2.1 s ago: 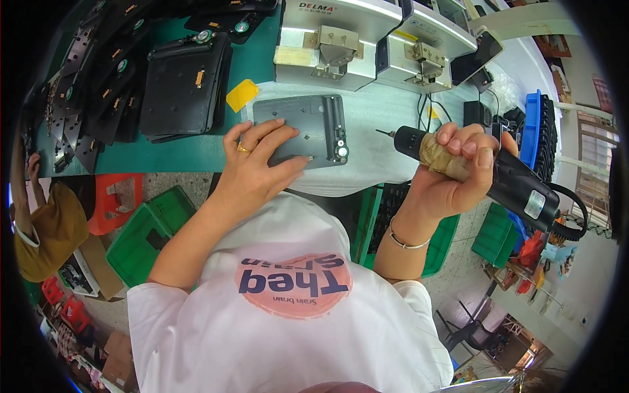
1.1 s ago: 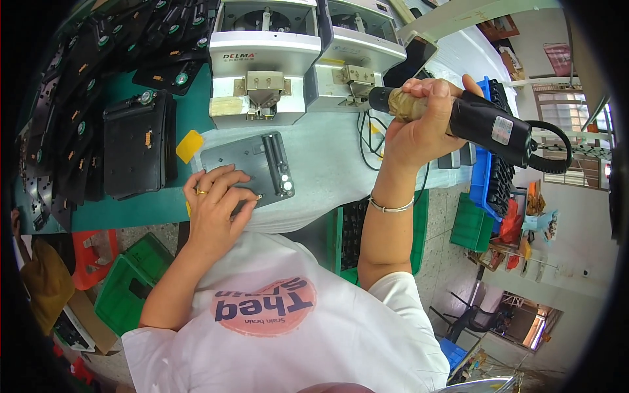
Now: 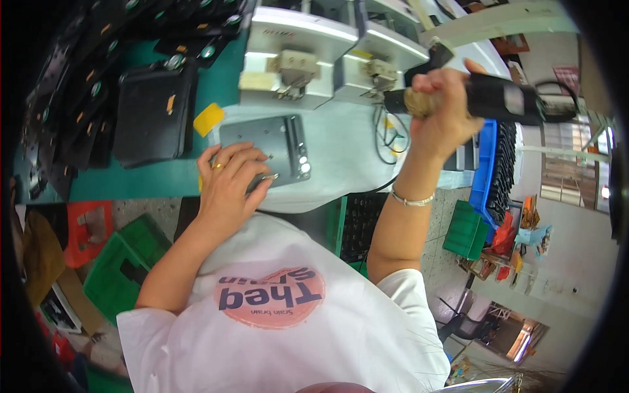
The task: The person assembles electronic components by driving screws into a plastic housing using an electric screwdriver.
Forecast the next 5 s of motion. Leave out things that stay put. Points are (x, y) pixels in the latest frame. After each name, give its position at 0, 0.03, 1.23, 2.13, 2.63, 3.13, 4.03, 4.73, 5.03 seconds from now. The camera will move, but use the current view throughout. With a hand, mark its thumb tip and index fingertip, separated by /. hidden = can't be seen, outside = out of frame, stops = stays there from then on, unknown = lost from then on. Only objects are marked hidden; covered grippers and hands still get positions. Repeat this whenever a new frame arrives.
black electric screwdriver with taped grip: (467, 98) (466, 108) (353, 167) (365, 175) (474, 117) (472, 115) (471, 108) (396, 162) (329, 181)
left hand: (264, 184)/(261, 179) (265, 184)/(261, 180) (269, 183)/(265, 180) (269, 185)/(266, 180) (267, 193)/(264, 178) (265, 193)/(263, 177) (266, 192)/(263, 178) (265, 193)/(267, 151) (266, 194)/(268, 148)
right hand: (444, 68)/(462, 57) (448, 81)/(466, 65) (292, 167)/(328, 117) (331, 166)/(364, 134) (462, 88)/(485, 86) (456, 85)/(481, 85) (454, 78)/(476, 75) (397, 153)/(418, 111) (296, 176)/(337, 129)

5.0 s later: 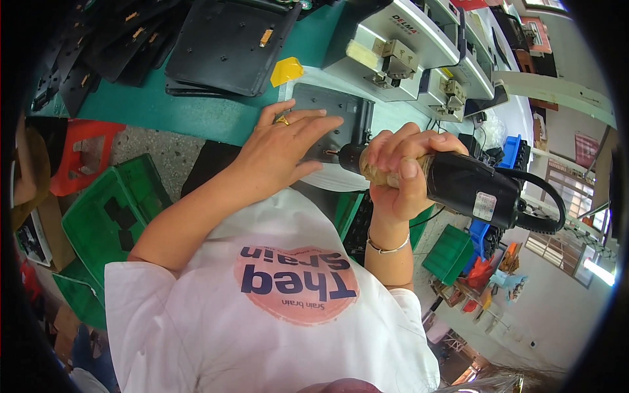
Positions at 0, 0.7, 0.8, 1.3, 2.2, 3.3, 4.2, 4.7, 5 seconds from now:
black electric screwdriver with taped grip: (432, 177) (411, 174) (408, 175) (406, 156) (472, 211) (450, 195) (461, 258) (457, 266) (450, 235)
dark plastic housing with small speaker: (329, 123) (334, 120) (332, 120) (326, 110) (282, 104) (216, 28) (234, 8) (230, 30) (230, 30)
left hand: (315, 166)/(339, 122) (319, 166)/(342, 122) (318, 165)/(341, 122) (316, 160)/(342, 118) (291, 184)/(293, 88) (288, 11)/outside outside (185, 111)/(191, 10) (318, 240)/(333, 235)
right hand: (410, 163)/(446, 135) (368, 150)/(415, 128) (366, 148)/(409, 135) (373, 136)/(405, 120) (477, 210)/(494, 189) (447, 192)/(467, 171) (470, 260)/(483, 246) (462, 264)/(472, 255) (456, 236)/(471, 220)

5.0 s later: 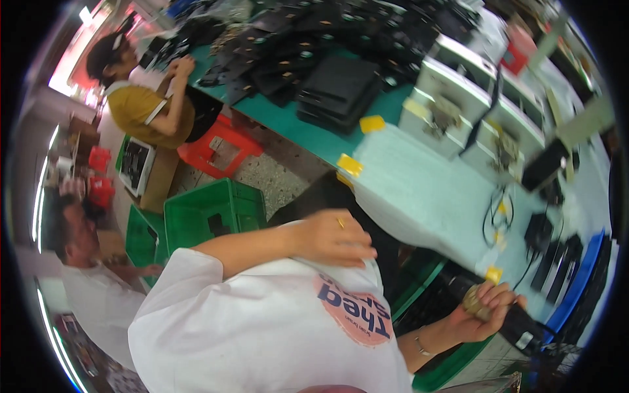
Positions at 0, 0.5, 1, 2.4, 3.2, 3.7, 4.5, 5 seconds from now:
black electric screwdriver with taped grip: (494, 309) (481, 242) (473, 237) (445, 209) (469, 229) (470, 254) (469, 246) (479, 257)
dark plastic housing with small speaker: hidden (287, 18) (287, 18) (287, 18) (287, 18) (287, 18) (309, 7) (305, 5)
left hand: (362, 262)/(374, 255) (361, 227)/(369, 223) (339, 151)/(337, 141) (331, 220)/(330, 208) (323, 194)/(319, 180) (262, 54)/(243, 33) (304, 31)/outside (290, 24)/outside
right hand: (501, 309)/(523, 294) (478, 233)/(495, 214) (483, 222)/(495, 205) (465, 181)/(464, 171) (480, 211)/(490, 195) (475, 239)/(494, 224) (469, 233)/(490, 214) (479, 246)/(500, 229)

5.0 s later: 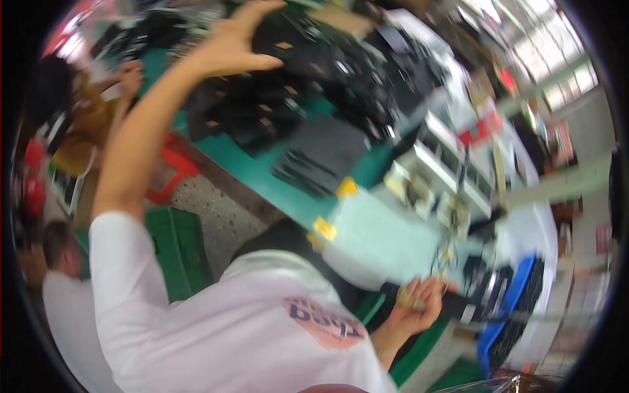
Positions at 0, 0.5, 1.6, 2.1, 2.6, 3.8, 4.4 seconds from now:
black electric screwdriver with taped grip: (437, 302) (489, 289) (475, 275) (462, 275) (468, 268) (474, 216) (474, 215)
dark plastic housing with small speaker: (292, 44) (369, 238) (365, 240) (365, 237) (365, 237) (364, 234) (364, 231)
left hand: (269, 64)/(280, 7) (345, 263)/(387, 236) (346, 267)/(383, 247) (318, 196)/(361, 171) (291, 198)/(338, 182) (341, 263)/(365, 233) (341, 261)/(361, 231)
right hand: (438, 295)/(451, 280) (496, 284)/(517, 266) (482, 269)/(498, 255) (468, 271)/(486, 254) (470, 261)/(487, 245) (465, 196)/(486, 189) (465, 201)/(486, 187)

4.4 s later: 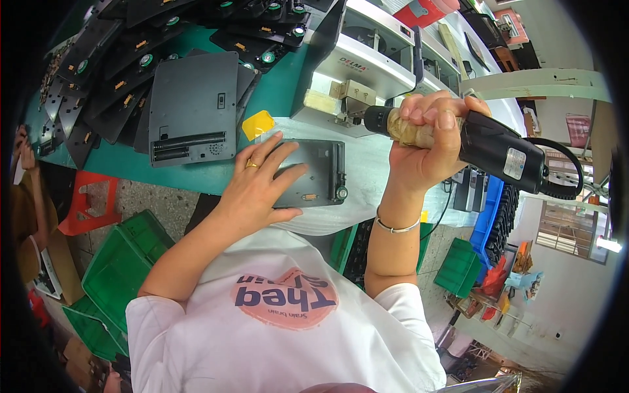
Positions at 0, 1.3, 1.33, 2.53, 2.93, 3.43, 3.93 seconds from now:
black electric screwdriver with taped grip: (462, 138) (451, 204) (449, 205) (416, 190) (412, 200) (468, 152) (454, 130)
left hand: (292, 214)/(302, 172) (299, 210)/(312, 190) (304, 213)/(318, 195) (320, 207)/(333, 199) (320, 207)/(337, 198) stops
right hand: (445, 117)/(473, 93) (438, 191)/(461, 164) (436, 192)/(459, 167) (370, 173)/(411, 146) (373, 178)/(406, 172) (454, 128)/(489, 113) (429, 103)/(465, 86)

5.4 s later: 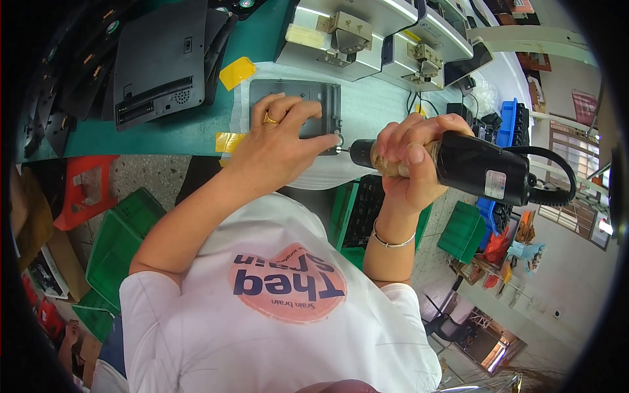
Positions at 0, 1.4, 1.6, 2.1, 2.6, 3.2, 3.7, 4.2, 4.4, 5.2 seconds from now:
black electric screwdriver with taped grip: (442, 163) (422, 185) (431, 181) (519, 141) (511, 116) (504, 80) (500, 153) (513, 144) (510, 129) (507, 85)
left hand: (311, 151)/(332, 142) (315, 158)/(332, 143) (315, 158)/(333, 142) (309, 161)/(327, 140) (308, 156)/(325, 133) (299, 157)/(312, 125) (279, 163)/(289, 138) (278, 159)/(287, 135) stops
right hand: (413, 148)/(448, 113) (392, 157)/(446, 146) (403, 150)/(449, 147) (517, 112)/(537, 116) (503, 85)/(524, 87) (489, 55)/(507, 51) (498, 138)/(524, 121) (515, 120)/(535, 127) (507, 103)/(529, 112) (491, 57)/(511, 57)

